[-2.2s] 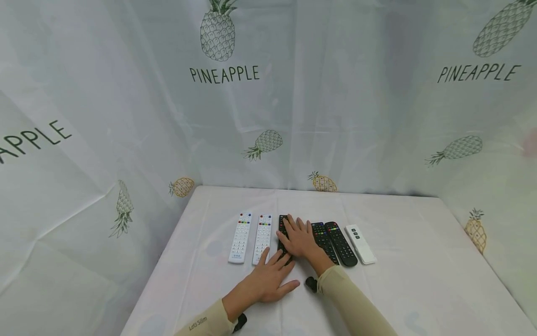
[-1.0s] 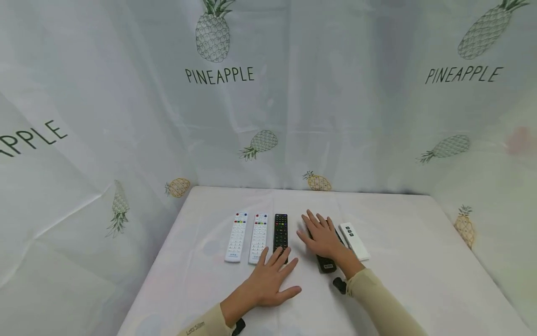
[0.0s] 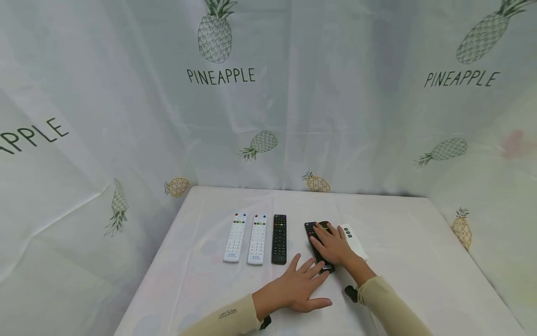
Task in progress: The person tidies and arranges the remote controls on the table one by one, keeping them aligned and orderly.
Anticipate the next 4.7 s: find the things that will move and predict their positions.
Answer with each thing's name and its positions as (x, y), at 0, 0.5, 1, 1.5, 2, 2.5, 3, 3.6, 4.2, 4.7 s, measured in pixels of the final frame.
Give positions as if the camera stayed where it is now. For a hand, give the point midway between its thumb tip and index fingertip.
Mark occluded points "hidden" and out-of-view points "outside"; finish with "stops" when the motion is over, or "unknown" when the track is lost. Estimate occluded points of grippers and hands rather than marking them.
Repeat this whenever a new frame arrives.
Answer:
black rectangular remote with white label: (319, 246) (319, 247) (319, 246) (318, 246) (314, 245) (312, 244) (309, 244) (305, 242) stops
right hand: (315, 236) (314, 235) (312, 234) (310, 235) (305, 235) (303, 234) (302, 234) (299, 233) stops

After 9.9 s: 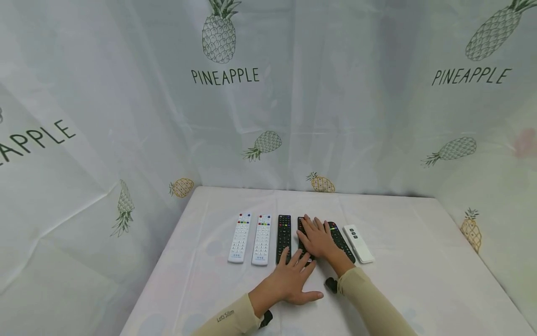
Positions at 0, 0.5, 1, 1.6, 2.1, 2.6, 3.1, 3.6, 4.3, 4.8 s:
left hand: (323, 283) (323, 284) (324, 282) (330, 285) (337, 289) (351, 294) (362, 291) (364, 288) (358, 287) (353, 282)
right hand: (302, 228) (302, 229) (303, 228) (312, 229) (329, 230) (338, 230) (335, 230) (333, 234) (328, 235) (328, 235)

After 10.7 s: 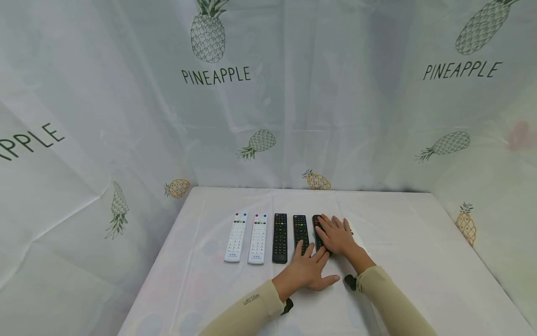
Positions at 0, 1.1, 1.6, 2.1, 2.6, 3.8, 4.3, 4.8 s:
white remote with black buttons: (354, 238) (353, 239) (352, 240) (352, 241) (350, 240) (340, 235) stops
left hand: (338, 269) (370, 292) (374, 279) (374, 274) (367, 274) (357, 266) stops
right hand: (320, 225) (352, 221) (353, 228) (352, 229) (351, 228) (342, 224) unknown

